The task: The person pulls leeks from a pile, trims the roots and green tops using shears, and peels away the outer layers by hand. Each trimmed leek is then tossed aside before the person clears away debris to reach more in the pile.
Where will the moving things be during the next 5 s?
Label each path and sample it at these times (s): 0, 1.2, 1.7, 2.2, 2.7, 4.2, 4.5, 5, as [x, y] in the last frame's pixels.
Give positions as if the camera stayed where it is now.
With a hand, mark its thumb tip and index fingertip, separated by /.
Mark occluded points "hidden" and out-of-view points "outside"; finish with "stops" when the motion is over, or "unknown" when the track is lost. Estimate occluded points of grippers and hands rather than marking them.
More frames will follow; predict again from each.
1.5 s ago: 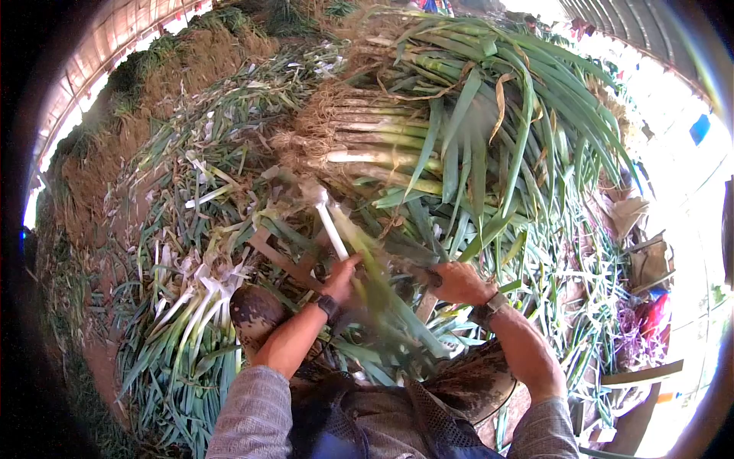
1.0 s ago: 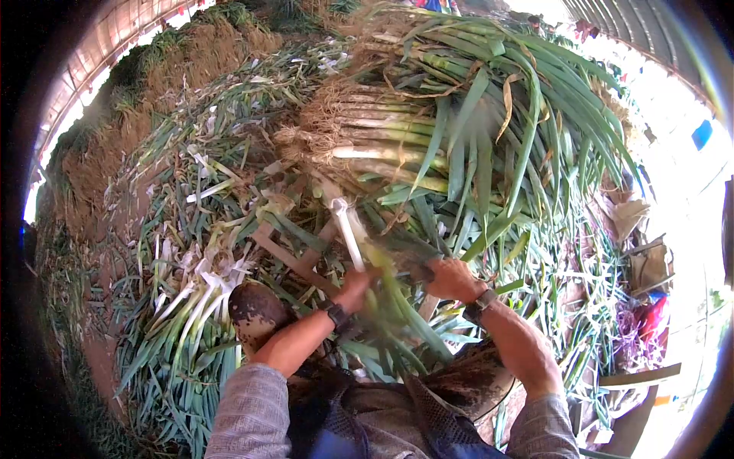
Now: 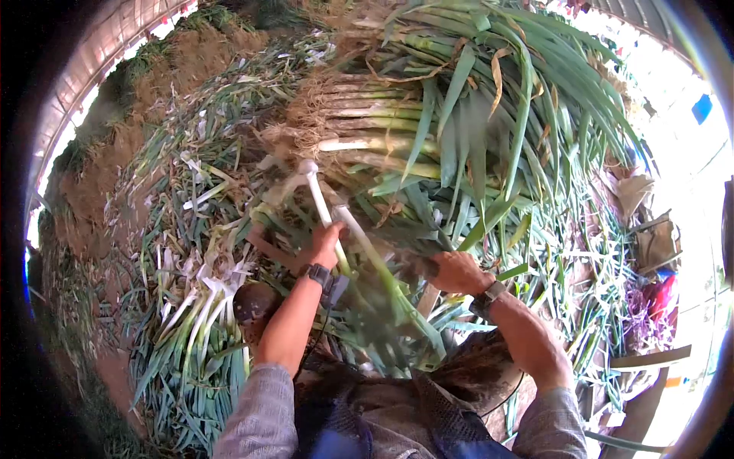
mud-caked trimming tool: [415, 264] [406, 244] [410, 243] [415, 224] [406, 227] [395, 249] [407, 254] [426, 247]
pair of white-stemmed leeks: [360, 264] [363, 258] [367, 263] [347, 276] [355, 266] [355, 282] [265, 240] [131, 287]
left hand: [342, 216]/[344, 220] [344, 211]/[351, 212] [345, 210]/[354, 209] [323, 214]/[349, 237] [331, 214]/[348, 223] [331, 218]/[339, 224] [221, 157]/[234, 160] [131, 220]/[122, 219]
right hand: [427, 272]/[432, 263] [425, 261]/[426, 245] [424, 259]/[430, 243] [434, 257]/[438, 242] [425, 247]/[431, 231] [415, 255]/[415, 239] [431, 265]/[432, 256] [448, 265]/[447, 252]

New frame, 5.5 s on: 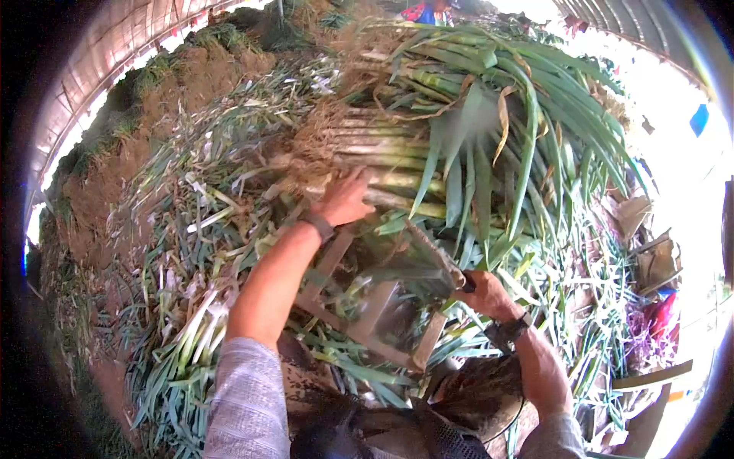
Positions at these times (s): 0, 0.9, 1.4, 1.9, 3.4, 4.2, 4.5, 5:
mud-caked trimming tool: [445, 263] [454, 267] [460, 266] [462, 265] [475, 251] [464, 265] [484, 269] [561, 268]
small bunch of muddy leeks: [404, 202] [410, 267] [400, 288] [400, 288] [400, 288] [400, 288] hidden hidden
large bunch of muddy leeks: [404, 151] [404, 151] [404, 151] [419, 162] [430, 169] [457, 201] [444, 219] [442, 262]
left hand: [369, 205]/[369, 168] [382, 286]/[373, 268] [359, 206]/[362, 188] [438, 128]/[420, 110] [454, 122]/[439, 118] [458, 208]/[455, 204] [453, 208]/[453, 197] [461, 238]/[453, 235]
right hand: [457, 293]/[461, 282] [468, 289]/[469, 281] [469, 299]/[468, 288] [470, 295]/[468, 278] [483, 282]/[479, 268] [480, 289]/[484, 283] [486, 295]/[484, 290] [565, 308]/[566, 296]

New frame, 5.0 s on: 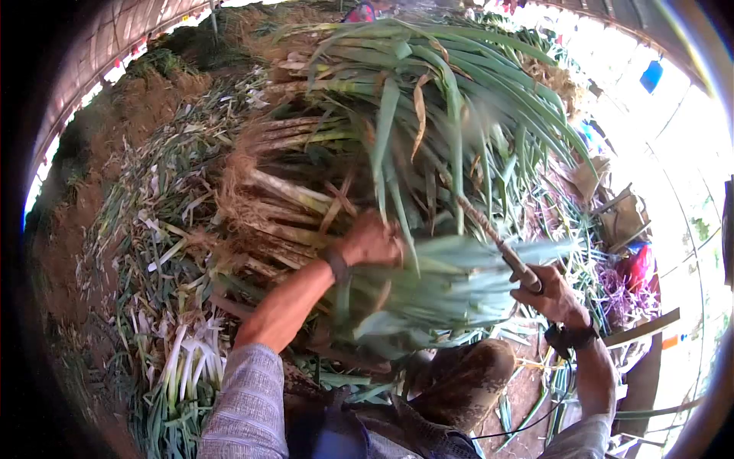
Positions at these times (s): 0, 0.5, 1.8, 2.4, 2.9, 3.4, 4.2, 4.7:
mud-caked trimming tool: [505, 251] [444, 318] [312, 264] [405, 295] [422, 298] [338, 270] [436, 294] [448, 339]
large bunch of muddy leeks: [373, 266] [339, 275] [347, 248] stops
thick long-leaved leek: hidden hidden [323, 281] [330, 279] [337, 287] [325, 290] [361, 296] [349, 306]
left hand: [396, 236]/[388, 233] [394, 334]/[391, 311] [302, 274]/[312, 275] [287, 264]/[286, 262] [286, 274]/[292, 259] [286, 281]/[289, 276] [302, 277]/[326, 270] [274, 249]/[299, 241]
right hand: [515, 292]/[515, 279] [465, 335]/[473, 327] [324, 269]/[335, 253] [418, 301]/[424, 294] [437, 321]/[444, 301] [348, 277]/[354, 263] [448, 299]/[466, 290] [459, 347]/[474, 338]

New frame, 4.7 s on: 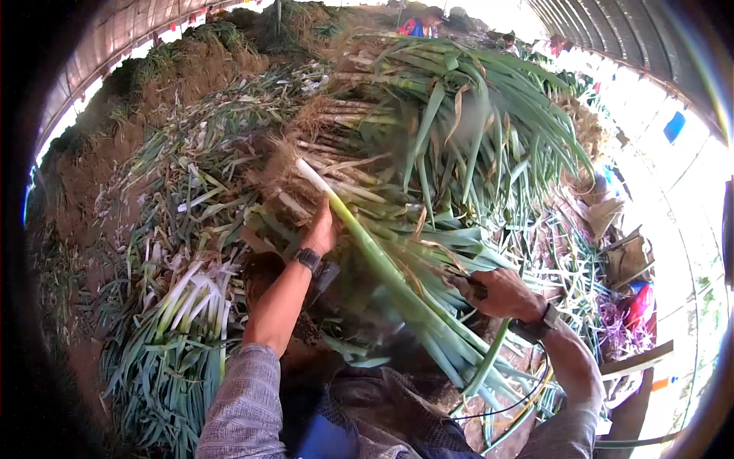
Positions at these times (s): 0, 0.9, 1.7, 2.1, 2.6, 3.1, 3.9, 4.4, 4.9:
mud-caked trimming tool: [456, 281] [389, 248] [381, 230] [437, 270] [408, 257] [374, 256] [392, 249] [374, 248] [362, 241]
thick long-leaved leek: [373, 252] [366, 260] [350, 250] [339, 240] [298, 224] [283, 238] [106, 236] [148, 335] [196, 370]
white-stemmed leek: hidden hidden hidden hidden hidden hidden hidden [317, 237] [336, 246]
left hand: [323, 185]/[344, 189] [338, 230]/[346, 225] [324, 213]/[329, 214] [316, 187]/[317, 189] [266, 155]/[282, 154] [241, 153]/[262, 156] unknown
right hand: [465, 287]/[479, 286] [403, 252]/[413, 249] [386, 232]/[400, 230] [441, 280]/[457, 283] [419, 268]/[427, 258] [390, 261]/[390, 245] [409, 253]/[414, 250] [395, 254]/[399, 250] [378, 247]/[390, 242]

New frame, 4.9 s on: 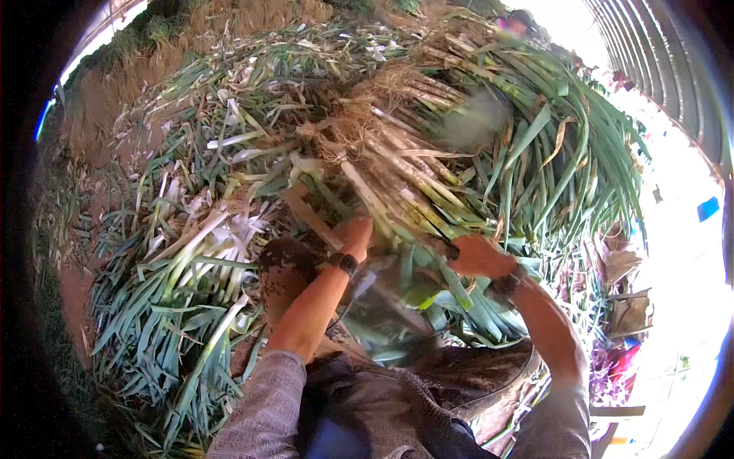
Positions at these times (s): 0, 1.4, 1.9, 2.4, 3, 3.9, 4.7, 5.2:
mud-caked trimming tool: [436, 246] [396, 236] [420, 246] [442, 274] [456, 309] [422, 240] [431, 266] [443, 297]
white-stemmed leek: [388, 232] [376, 247] [372, 248] [364, 250] [361, 247] [384, 241] [369, 251] [351, 233]
left hand: [366, 211]/[367, 212] [347, 217]/[353, 218] [345, 214]/[337, 210] [341, 200]/[324, 194] [336, 201]/[311, 197] [358, 194]/[356, 186] [336, 194]/[344, 199] [302, 144]/[324, 157]
right hand: [453, 257]/[463, 254] [413, 248]/[417, 236] [431, 261]/[438, 250] [458, 283]/[458, 275] [479, 323]/[481, 315] [433, 253]/[442, 242] [441, 268]/[451, 264] [468, 306]/[468, 297]

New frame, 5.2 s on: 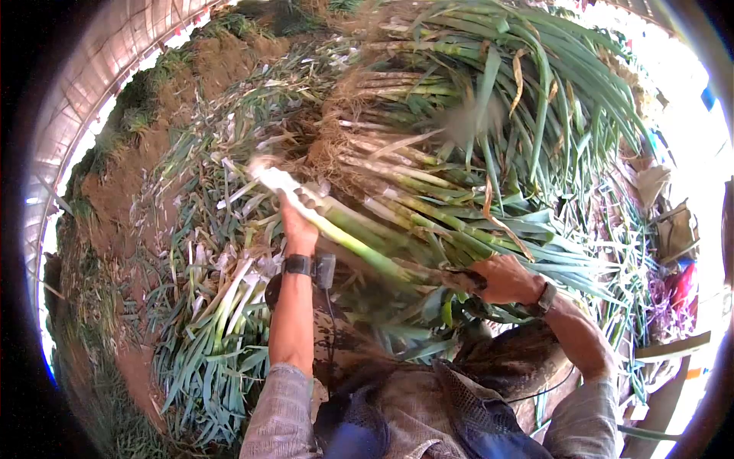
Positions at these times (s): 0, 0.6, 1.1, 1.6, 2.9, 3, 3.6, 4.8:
mud-caked trimming tool: [450, 279] [452, 276] [436, 267] [422, 258] [438, 251] [437, 248] [448, 269] [438, 248]
white-stemmed leek: [350, 243] [310, 218] [291, 209] [328, 216] [264, 142] [243, 131] [221, 175] [221, 175]
slender muddy leek: [384, 232] [384, 232] [384, 232] [384, 232] [384, 232] [384, 232] [386, 235] [357, 227]
left hand: [274, 184]/[298, 186] [213, 156]/[241, 156] [192, 169]/[215, 166] [328, 194]/[324, 195] [224, 103]/[229, 110] [199, 80]/[191, 97] [391, 237]/[394, 238] [368, 227]/[373, 227]
right hand: [476, 281]/[476, 271] [480, 284]/[474, 268] [457, 274]/[467, 263] [449, 269]/[451, 259] [456, 263]/[460, 254] [455, 261]/[458, 250] [462, 280]/[469, 271] [451, 255]/[457, 247]

